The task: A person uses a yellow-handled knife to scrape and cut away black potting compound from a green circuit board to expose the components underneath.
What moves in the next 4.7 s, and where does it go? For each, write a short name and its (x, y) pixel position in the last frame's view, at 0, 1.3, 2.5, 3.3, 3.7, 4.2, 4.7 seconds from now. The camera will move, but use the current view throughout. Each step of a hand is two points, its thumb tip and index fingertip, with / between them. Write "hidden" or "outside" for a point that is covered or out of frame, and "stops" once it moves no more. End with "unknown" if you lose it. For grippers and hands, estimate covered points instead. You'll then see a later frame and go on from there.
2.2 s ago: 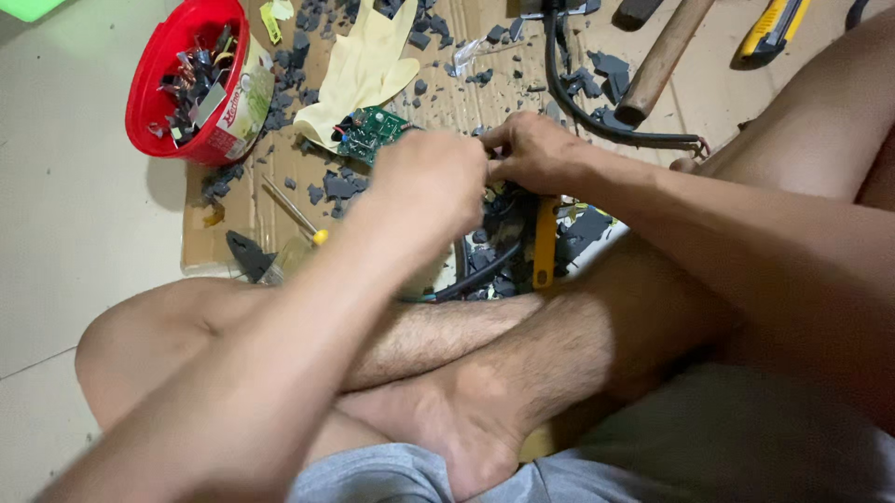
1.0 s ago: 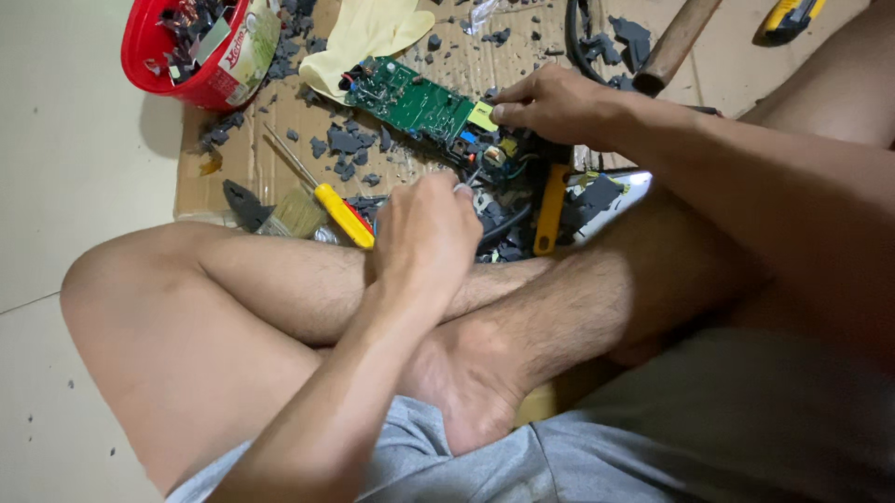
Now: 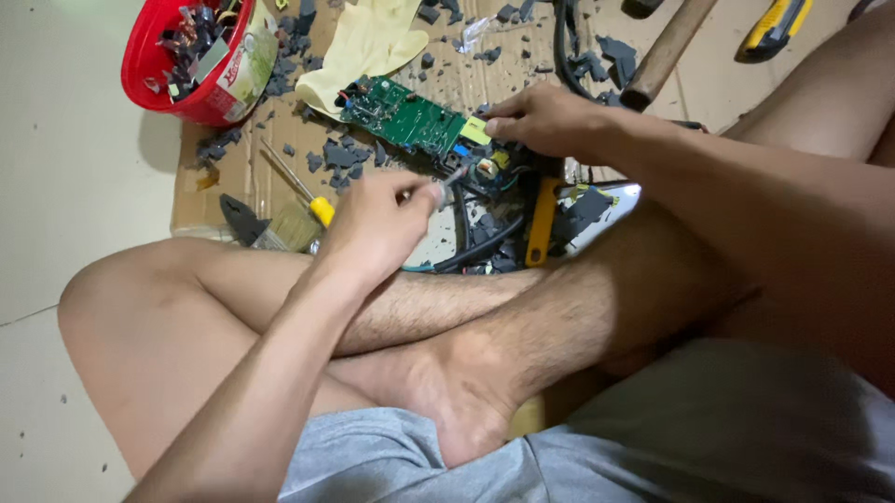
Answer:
green circuit board: (428, 131) (433, 123) (427, 118) (435, 113) (415, 121) (441, 113) (437, 106)
small screwdriver with translucent grey handle: (439, 189) (483, 155) hidden hidden hidden (468, 133) (457, 121)
left hand: (435, 195)/(443, 201) (474, 158)/(467, 184) (495, 163)/(481, 172) (491, 168)/(465, 179) (504, 112)/(493, 122) (467, 142)/(469, 161) (465, 141)/(468, 163)
right hand: (488, 136)/(485, 133) (500, 168)/(511, 149) (503, 165)/(507, 149) (501, 164)/(504, 150) (500, 168)/(520, 154) (497, 164)/(502, 149) (494, 164)/(502, 143)

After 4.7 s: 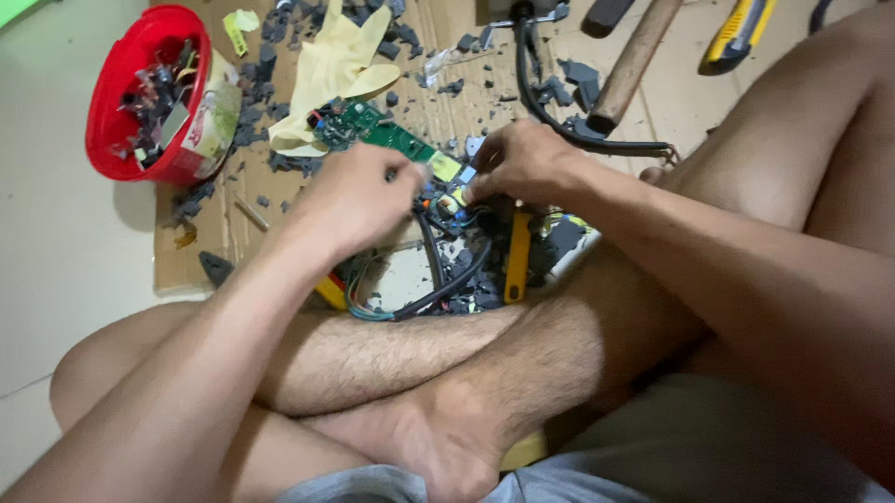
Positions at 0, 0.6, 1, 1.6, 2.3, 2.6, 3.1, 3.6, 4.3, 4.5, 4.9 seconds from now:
green circuit board: (406, 148) (406, 148) (380, 139) (414, 150) (384, 156) (388, 134) (386, 135) (430, 159) (398, 147) stops
small screwdriver with translucent grey handle: (421, 175) hidden hidden (439, 186) hidden hidden hidden (436, 176) (404, 148) (407, 166) (416, 184)
left hand: (431, 197)/(437, 212) (419, 215)/(418, 228) (439, 192)/(440, 210) (428, 187)/(427, 198) (465, 177)/(465, 191) (437, 200)/(428, 208) (453, 188)/(441, 199) (425, 175)/(411, 189) (406, 156)/(404, 173) (411, 183)/(413, 187) (403, 193)/(412, 194)
right hand: (467, 201)/(475, 176) (475, 210)/(478, 182) (469, 197)/(474, 184) (474, 204)/(479, 182) (488, 183)/(494, 179) (472, 205)/(472, 185) (475, 205)/(476, 185) (470, 207)/(475, 182) (504, 72)/(495, 105) (501, 209)/(507, 141) (480, 147)/(470, 134)

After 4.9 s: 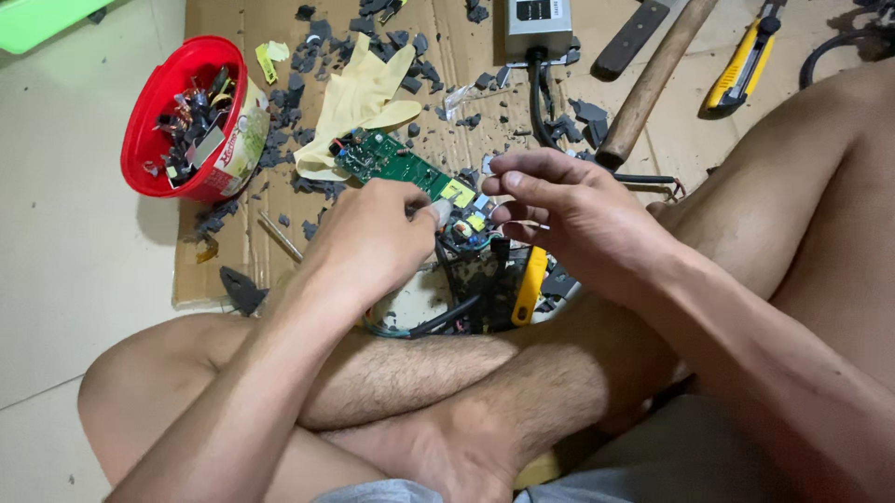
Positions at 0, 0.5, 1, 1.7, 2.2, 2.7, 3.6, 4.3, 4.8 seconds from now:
green circuit board: (422, 177) (422, 177) (400, 166) (434, 174) (420, 178) (416, 182) (423, 176) (417, 179) (416, 181)
small screwdriver with translucent grey handle: (441, 212) (444, 231) (451, 223) (460, 213) (440, 225) (441, 222) (466, 211) (436, 229) (437, 231)
left hand: (430, 222)/(435, 221) (448, 255)/(447, 243) (468, 220)/(469, 228) (453, 222)/(444, 231) (425, 240)/(436, 242) (425, 234)/(432, 234) (458, 234)/(467, 245) (413, 247)/(413, 220) (438, 259)/(441, 243)
right hand: (503, 182)/(493, 169) (480, 252)/(515, 212) (483, 248)/(508, 214) (482, 255)/(511, 223) (468, 222)/(496, 220) (486, 199)/(493, 208) (479, 235)/(489, 208) (457, 242)/(484, 197) (455, 233)/(485, 198)

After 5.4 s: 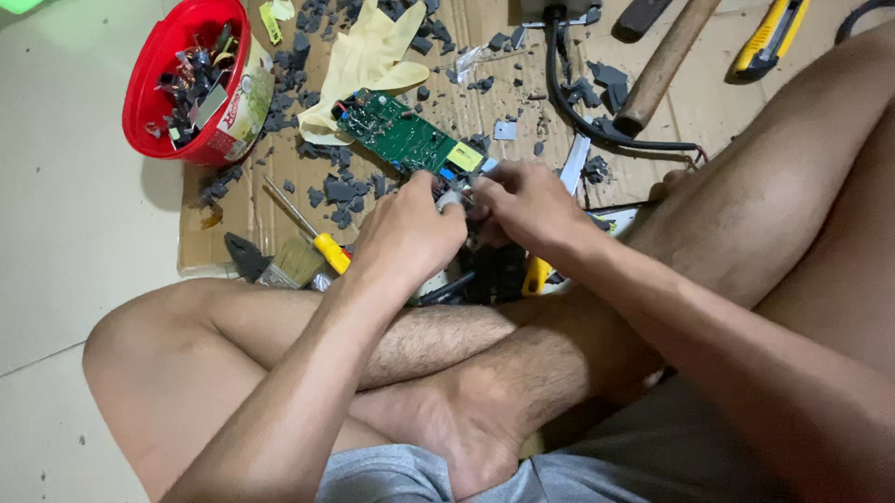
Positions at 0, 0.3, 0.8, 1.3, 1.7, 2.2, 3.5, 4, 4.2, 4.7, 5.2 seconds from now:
green circuit board: (425, 144) (424, 146) (427, 148) (425, 145) (427, 145) (429, 133) (408, 159) (395, 164) (395, 167) (412, 144) (423, 147)
small screwdriver with translucent grey handle: (449, 201) (446, 201) (452, 196) (459, 185) hidden hidden hidden (430, 224) (399, 221) (383, 222) (414, 216)
left hand: (449, 212)/(436, 196) (459, 218)/(445, 201) (441, 214)/(448, 236) (441, 222)/(433, 237) (447, 211)/(448, 219) (466, 187)/(449, 186) (448, 264)/(444, 231) (432, 240)/(439, 227) (405, 231)/(407, 216) (389, 236)/(393, 213) (422, 228)/(423, 203)
right hand: (457, 197)/(464, 199) (456, 191)/(452, 200) (502, 164)/(503, 157) (490, 218)/(505, 183) (490, 217)/(503, 182) (491, 217)/(505, 183) (467, 245)/(488, 213) (449, 214)/(475, 205) (431, 231)/(483, 196) (463, 213)/(496, 159) (476, 222)/(501, 171)

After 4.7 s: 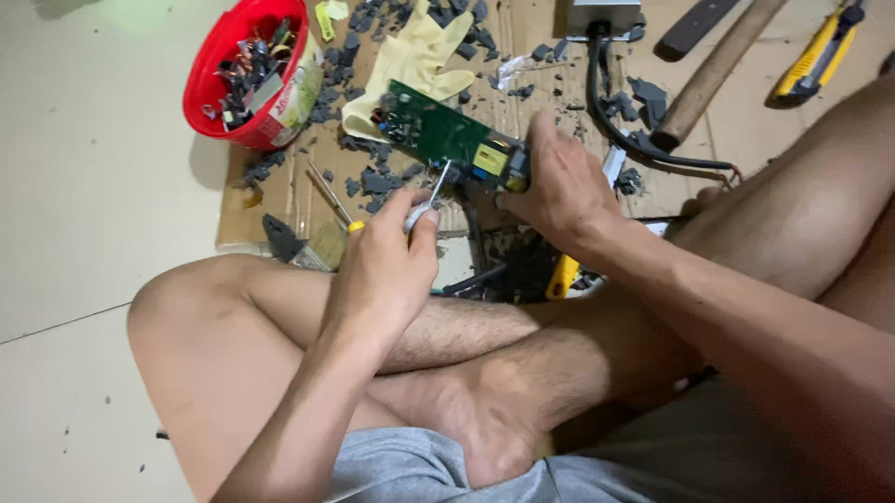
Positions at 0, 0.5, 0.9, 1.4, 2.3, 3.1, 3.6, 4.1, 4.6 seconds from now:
small screwdriver with translucent grey handle: (422, 210) (453, 206) (479, 195) (493, 197) (508, 205) (475, 214) (481, 210) (483, 220) (493, 199)
left hand: (427, 223)/(431, 203) (461, 218)/(461, 195) (483, 202)/(485, 188) (489, 219)/(491, 217) (499, 211)/(507, 205) (475, 227)/(472, 201) (485, 223)/(485, 209) (488, 237)/(484, 221) (493, 233)/(495, 216)
right hand: (496, 211)/(533, 161) (507, 221)/(536, 174) (494, 202)/(524, 174) (504, 206)/(519, 207) (512, 202)/(524, 197) (500, 209)/(517, 198) (500, 216)/(518, 210) stops

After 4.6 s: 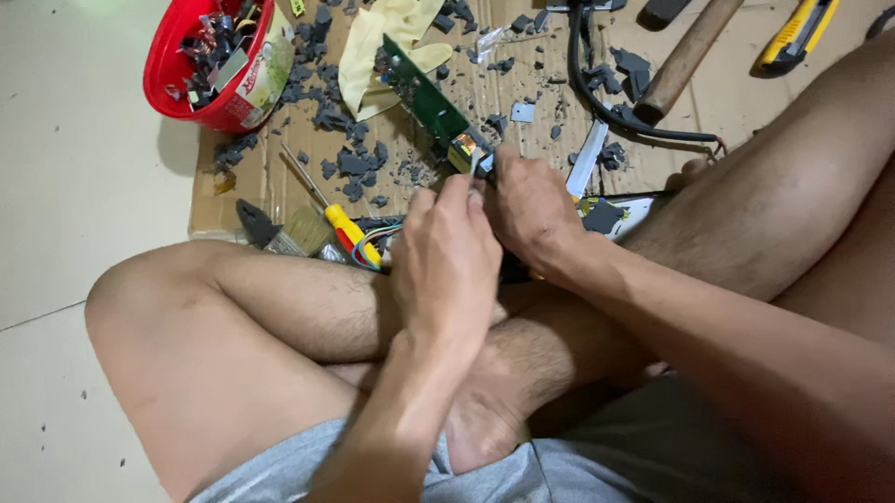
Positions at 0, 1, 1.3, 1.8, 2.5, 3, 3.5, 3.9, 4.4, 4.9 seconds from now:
green circuit board: (442, 116) (458, 116) (452, 112) (453, 122) (431, 129) (439, 123) (441, 125) (458, 124) (453, 127) (465, 142)
small screwdriver with translucent grey handle: (470, 175) (386, 192) (390, 215) (387, 204) (390, 209) (394, 214) (448, 169) hidden hidden hidden
left hand: (470, 209)/(473, 192) (392, 197)/(392, 191) (408, 218)/(410, 208) (391, 217)/(389, 202) (394, 223)/(397, 211) (393, 223)/(405, 222) (444, 172)/(450, 179) (444, 144)/(438, 154) (426, 128)/(423, 143) (455, 112)/(457, 129)
right hand: (484, 194)/(502, 194) (510, 163)/(531, 136) (489, 146)/(521, 131) (501, 139)/(514, 140) (488, 159)/(503, 147) (500, 132)/(502, 122) (507, 184)/(508, 129) (501, 176)/(503, 137) (482, 180)/(502, 134) (482, 183)/(499, 131)

